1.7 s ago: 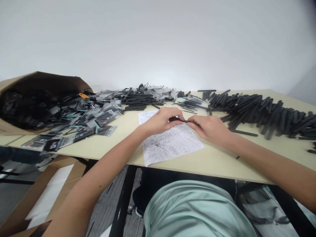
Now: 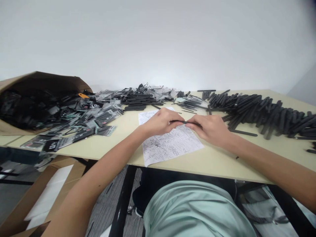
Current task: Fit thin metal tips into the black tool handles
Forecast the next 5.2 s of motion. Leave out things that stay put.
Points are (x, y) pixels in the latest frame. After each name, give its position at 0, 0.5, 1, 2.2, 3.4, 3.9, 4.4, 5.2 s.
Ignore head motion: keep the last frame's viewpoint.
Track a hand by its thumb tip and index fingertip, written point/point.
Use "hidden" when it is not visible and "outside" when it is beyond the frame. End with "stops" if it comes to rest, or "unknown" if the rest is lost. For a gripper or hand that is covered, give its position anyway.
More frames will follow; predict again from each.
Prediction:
left hand: (184, 124)/(185, 124) (184, 126)/(186, 124) (191, 128)/(192, 114) (182, 124)/(179, 124) (139, 113)/(142, 109) (142, 112)/(144, 109) (141, 113)/(143, 111) (145, 107)/(149, 105)
right hand: (188, 125)/(189, 124) (188, 128)/(187, 125) (185, 130)/(185, 127) (188, 126)/(187, 125) (245, 104)/(249, 102) (244, 104)/(256, 95) (243, 101)/(258, 91) (235, 97)/(249, 91)

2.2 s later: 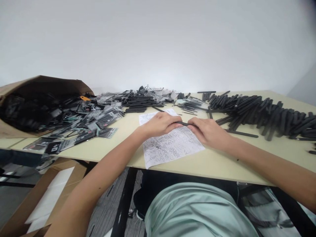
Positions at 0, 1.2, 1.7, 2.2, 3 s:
left hand: (183, 126)/(180, 125) (140, 115)/(143, 111) (143, 114)/(144, 111) (142, 115)/(144, 113) (146, 110)/(149, 107)
right hand: (189, 127)/(188, 126) (245, 105)/(249, 103) (244, 105)/(256, 96) (243, 102)/(258, 93) (235, 99)/(248, 92)

